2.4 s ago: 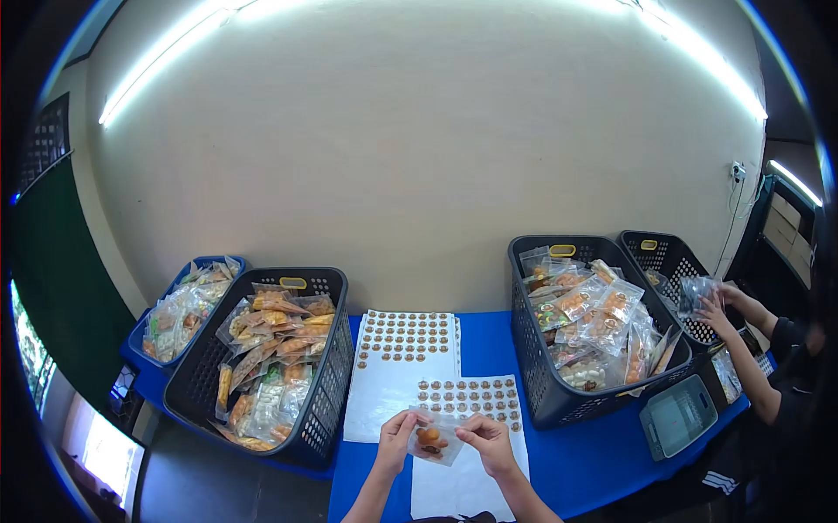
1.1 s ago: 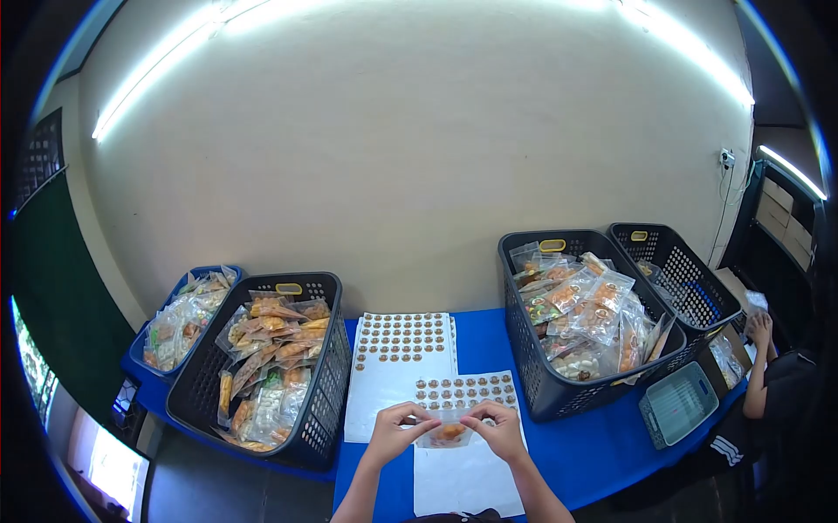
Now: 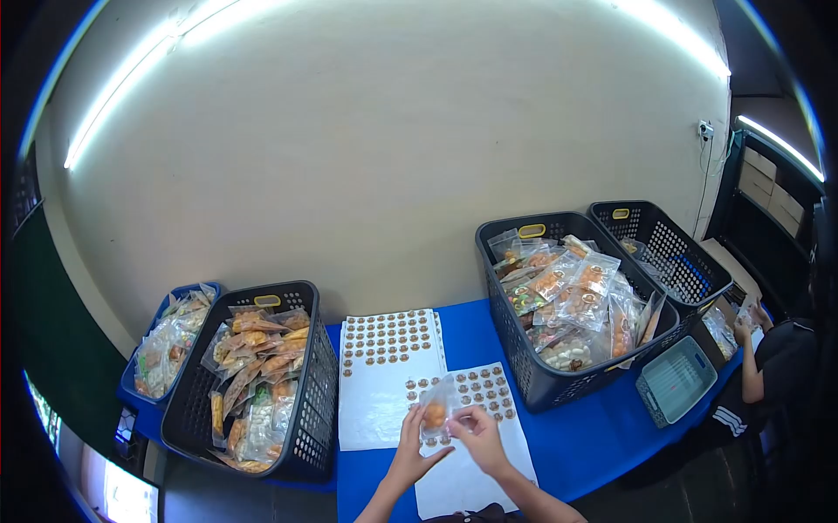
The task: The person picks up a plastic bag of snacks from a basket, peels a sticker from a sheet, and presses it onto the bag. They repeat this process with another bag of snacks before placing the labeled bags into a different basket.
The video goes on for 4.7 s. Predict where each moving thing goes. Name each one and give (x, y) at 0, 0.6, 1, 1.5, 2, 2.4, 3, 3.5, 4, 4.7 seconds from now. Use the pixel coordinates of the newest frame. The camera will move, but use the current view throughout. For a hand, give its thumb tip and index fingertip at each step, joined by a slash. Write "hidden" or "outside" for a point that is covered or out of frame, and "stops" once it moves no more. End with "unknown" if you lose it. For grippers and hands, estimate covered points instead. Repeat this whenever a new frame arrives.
clear bag of orange snack balls: (436, 411) (431, 405) (507, 359) (554, 322) (533, 315) stops
clear bag of white snacks: (279, 416) (279, 416) (279, 416) (279, 416) (279, 416) (277, 419) (263, 383) (431, 419) (400, 429) (371, 436)
left hand: (443, 443)/(423, 409) (427, 434)/(425, 421) (454, 438)/(453, 416) (367, 447)/(374, 439) (288, 401)/(290, 389) (269, 405)/(254, 395) (267, 379)/(261, 368) (414, 444)/(438, 426) (404, 443)/(408, 437) (375, 446)/(379, 440)
right hand: (452, 422)/(452, 417) (452, 441)/(452, 438) (512, 392)/(513, 378) (566, 335)/(574, 316) (555, 361)/(553, 356) (496, 429)/(490, 425) (511, 437)/(507, 437) (453, 434)/(445, 434) (445, 434)/(442, 435) (453, 452)/(449, 436)

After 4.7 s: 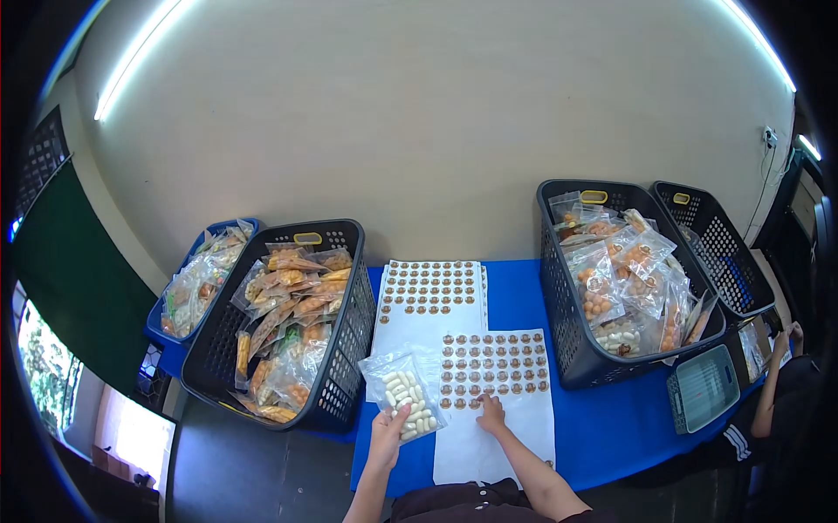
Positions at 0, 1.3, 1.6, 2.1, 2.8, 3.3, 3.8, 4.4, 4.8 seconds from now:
clear bag of white snacks: (403, 395) (409, 400) (407, 401) (413, 400) (415, 404) (414, 402) (465, 387) stops
left hand: (407, 408)/(412, 402) (414, 413)/(416, 405) (414, 413)/(417, 405) (416, 413)/(419, 404) (422, 416)/(423, 406) (418, 416)/(418, 403) (452, 397)/(460, 392) (463, 405)/(464, 392) (458, 408)/(461, 396)
right hand: (480, 418)/(479, 401) (479, 418)/(480, 401) (478, 420)/(478, 402) (479, 418)/(479, 400) (479, 420)/(477, 403) (477, 419)/(480, 414) (478, 399)/(485, 381) (474, 399)/(488, 385) (484, 395)/(503, 380)

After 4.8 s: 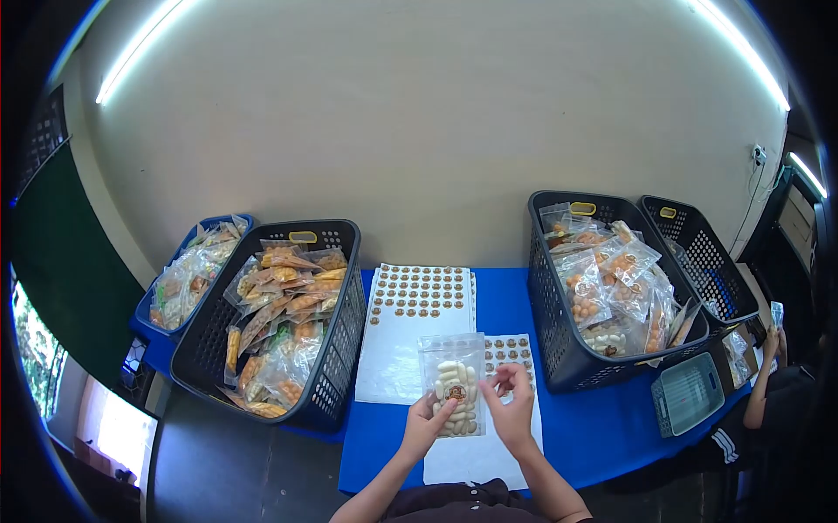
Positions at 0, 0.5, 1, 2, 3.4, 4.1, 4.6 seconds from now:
clear bag of white snacks: (453, 386) (458, 387) (467, 390) (464, 385) (487, 382) (474, 392) (473, 385)
round brown sticker: (456, 392) (461, 398) (466, 402) (466, 394) (483, 392) (469, 397) (468, 397)
left hand: (453, 401)/(455, 391) (457, 410)/(456, 393) (463, 409)/(462, 393) (458, 401)/(464, 397) (479, 403)/(471, 388) (464, 395)/(463, 399) (460, 391)/(459, 394)
right hand: (479, 389)/(497, 374) (469, 396)/(475, 381) (471, 389)/(470, 386) (474, 393)/(473, 382) (490, 386)/(491, 386) (473, 404)/(474, 385) (467, 406)/(468, 390)

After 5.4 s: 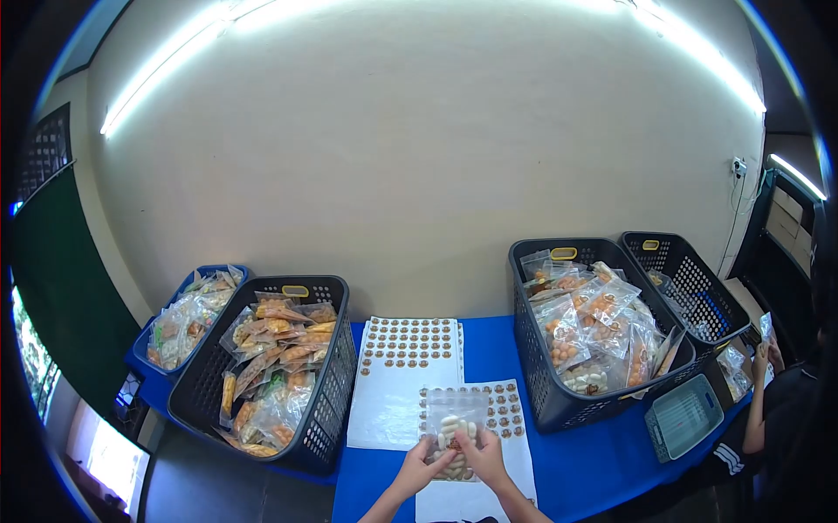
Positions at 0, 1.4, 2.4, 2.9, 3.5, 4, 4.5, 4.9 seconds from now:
clear bag of white snacks: (456, 434) (452, 430) (457, 458) (453, 446) (452, 430) (444, 451) (443, 439) (446, 438)
round brown sticker: (454, 443) (450, 441) (456, 463) (453, 454) hidden hidden hidden hidden
left hand: (452, 452)/(444, 440) (443, 433)/(440, 434) (448, 440)/(447, 438) (428, 422)/(428, 421) (448, 438)/(441, 422) (439, 430)/(443, 429) (431, 419)/(431, 416) (418, 414)/(426, 410)
right hand: (459, 434)/(456, 431) (456, 449)/(455, 434) (456, 438)/(455, 435) (473, 415)/(468, 415) (464, 428)/(457, 424) (452, 432)/(451, 422) (466, 425)/(463, 421) (474, 426)/(469, 421)

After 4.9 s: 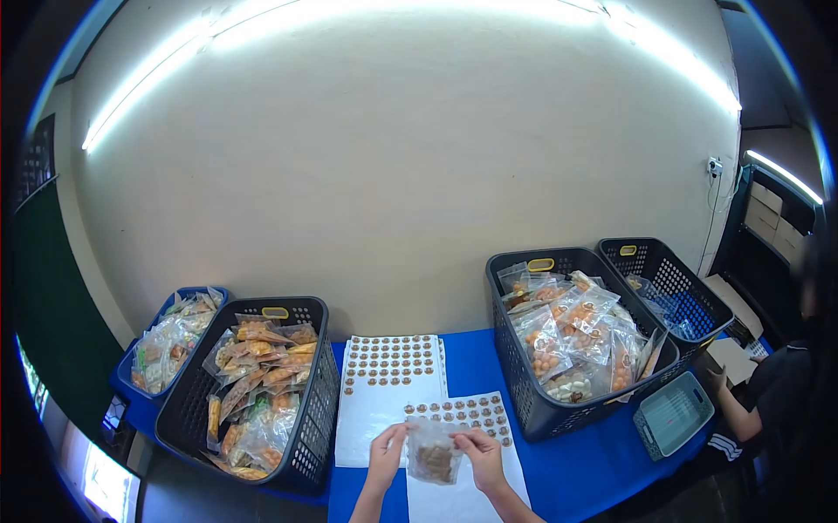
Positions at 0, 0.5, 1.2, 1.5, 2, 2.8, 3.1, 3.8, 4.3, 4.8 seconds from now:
clear bag of white snacks: (433, 454) (399, 443) (593, 348) stops
clear bag of orange snack balls: (270, 448) (270, 448) (270, 448) (267, 452) (265, 456) (433, 459) (431, 451) (281, 459) (296, 450) (296, 452)
left hand: (403, 432)/(411, 427) (408, 451)/(404, 436) (378, 450)/(375, 432) (275, 423)/(276, 408) (260, 436)/(248, 426) (389, 441)/(396, 433) (404, 461)/(410, 445) (279, 467)/(274, 456) (297, 458)/(291, 447) (298, 458)/(293, 449)
right hand: (459, 440)/(454, 436) (432, 455)/(435, 436) (595, 388)/(614, 365) (592, 407)/(598, 393) (543, 435)/(539, 431) (454, 473)/(449, 460) (449, 469)/(443, 463) (428, 482)/(434, 463) (428, 483)/(432, 461) (430, 486)/(429, 475)

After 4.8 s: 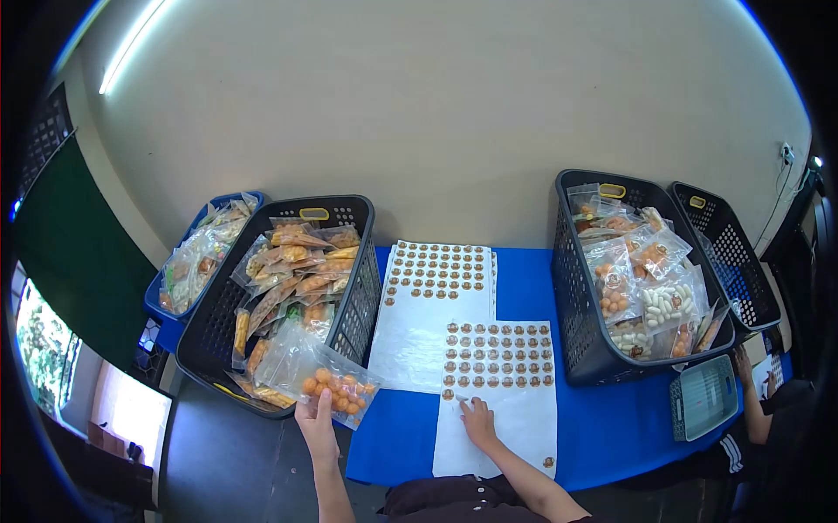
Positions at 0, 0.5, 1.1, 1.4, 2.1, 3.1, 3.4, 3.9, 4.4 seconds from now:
clear bag of orange snack balls: (323, 380) (350, 381) (471, 390) (473, 393) (470, 394) (480, 400) stops
round brown sticker: (465, 401) (481, 409) (483, 416) (482, 419) (479, 414) (484, 417) (481, 420) stops
left hand: (324, 390)/(319, 378) (352, 396)/(349, 380) (463, 398)/(467, 384) (463, 400)/(468, 388) (472, 409)/(469, 391) (472, 407)/(474, 395) (470, 411)/(472, 399) (473, 420)/(475, 402) (478, 426)/(479, 404)
right hand: (462, 420)/(463, 407) (486, 411)/(487, 408) (493, 405)/(501, 388) (489, 409)/(499, 394) (487, 410)/(499, 396) (485, 408)/(488, 398) (485, 418)/(485, 404) (490, 418)/(486, 405) (491, 411)/(487, 409)

